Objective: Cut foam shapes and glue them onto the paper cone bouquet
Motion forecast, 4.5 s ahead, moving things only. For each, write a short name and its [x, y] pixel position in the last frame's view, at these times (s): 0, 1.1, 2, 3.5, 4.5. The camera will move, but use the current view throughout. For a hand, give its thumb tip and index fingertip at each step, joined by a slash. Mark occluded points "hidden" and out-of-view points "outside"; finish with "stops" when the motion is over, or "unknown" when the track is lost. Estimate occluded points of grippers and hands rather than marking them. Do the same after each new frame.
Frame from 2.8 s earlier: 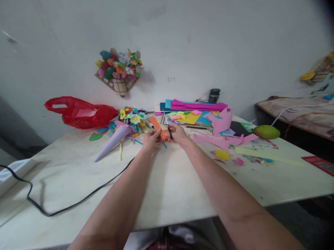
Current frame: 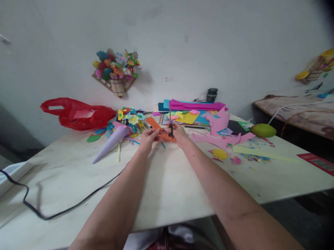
black-handled scissors: [171, 126] [167, 134] [167, 136] stops
small orange foam piece: [154, 125] [159, 139] [158, 140] [157, 141] [154, 140]
larger orange foam sheet: [166, 136] [172, 129] stops
right hand: [164, 128]/[168, 124] [163, 133]/[166, 139] [162, 137]/[165, 141] stops

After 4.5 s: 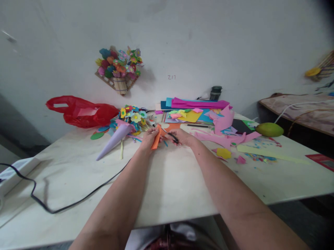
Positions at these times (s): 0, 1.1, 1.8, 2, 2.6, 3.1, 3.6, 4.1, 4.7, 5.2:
small orange foam piece: [157, 138] [158, 138] [158, 136] [158, 135] [159, 133] [159, 132] [156, 129] [154, 130] stops
left hand: [161, 128]/[158, 131] [163, 131]/[161, 133] [162, 131]/[158, 132] [163, 131]/[160, 133] [162, 131]/[160, 132] [158, 133]/[156, 127] [163, 127]/[166, 135] [157, 128]/[158, 130] stops
right hand: [164, 136]/[168, 138] [165, 135]/[170, 138] [166, 136]/[171, 138] [168, 135]/[172, 138] [168, 136]/[174, 139] [170, 136]/[175, 140] [170, 133]/[175, 137] [170, 135]/[175, 138] stops

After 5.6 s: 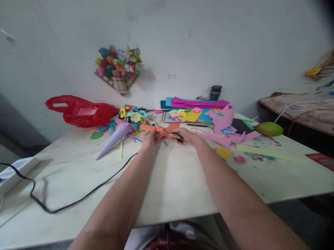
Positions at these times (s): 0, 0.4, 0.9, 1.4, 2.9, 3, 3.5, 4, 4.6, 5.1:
right hand: [168, 136]/[173, 139] [168, 137]/[173, 139] [168, 139]/[173, 140] [167, 139]/[173, 141] [167, 140]/[171, 141] stops

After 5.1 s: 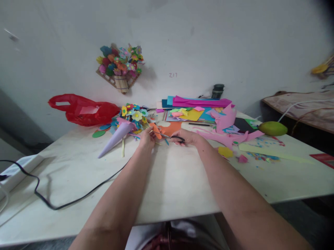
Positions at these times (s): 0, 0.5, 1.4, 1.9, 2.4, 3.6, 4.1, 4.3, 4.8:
small orange foam piece: [156, 131] [157, 131] [157, 132] [158, 131] [161, 126] [161, 129] [165, 130] [166, 131] [167, 132]
left hand: [153, 128]/[155, 126] [154, 128]/[156, 126] [156, 129]/[161, 127] [155, 127]/[159, 127] [160, 128]/[161, 128] [160, 128]/[158, 128] [159, 129]/[158, 127] [162, 130]/[162, 127] [166, 133]/[167, 130]
right hand: [168, 141]/[173, 142] [169, 142]/[173, 143] [169, 142]/[173, 144] [168, 142]/[174, 143] [167, 136]/[171, 137] [164, 136]/[170, 138] [170, 136]/[171, 135] [175, 137]/[176, 135] [170, 130]/[168, 127]

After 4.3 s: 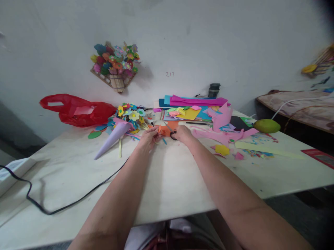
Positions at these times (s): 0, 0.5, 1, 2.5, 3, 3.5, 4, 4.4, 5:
left hand: [159, 130]/[159, 127] [163, 132]/[164, 129] [165, 133]/[165, 131] [165, 129]/[165, 131] [164, 129]/[161, 133] [169, 135]/[166, 135] [168, 132]/[165, 134] [168, 131]/[165, 135] [167, 134]/[164, 134]
right hand: [173, 136]/[173, 134] [167, 129]/[166, 127] [167, 131]/[166, 128] [167, 130]/[166, 131] [165, 130]/[165, 130] [165, 130]/[165, 127] [166, 128]/[168, 130] [166, 127]/[173, 130] [167, 127]/[168, 129]

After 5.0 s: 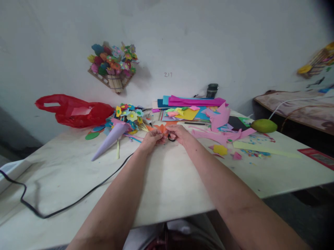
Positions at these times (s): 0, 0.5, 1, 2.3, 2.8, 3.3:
small orange foam piece: [163, 130] [163, 134] [162, 131] [147, 131] [136, 134] [130, 126]
left hand: [165, 135]/[162, 135] [164, 132]/[162, 132] [160, 129]/[155, 126] [122, 126]/[119, 127] [123, 135]/[113, 133] unknown
right hand: [166, 128]/[167, 129] [163, 130]/[164, 131] [166, 123]/[164, 128] [147, 130]/[150, 133] [135, 134]/[137, 135] [129, 127]/[132, 129]

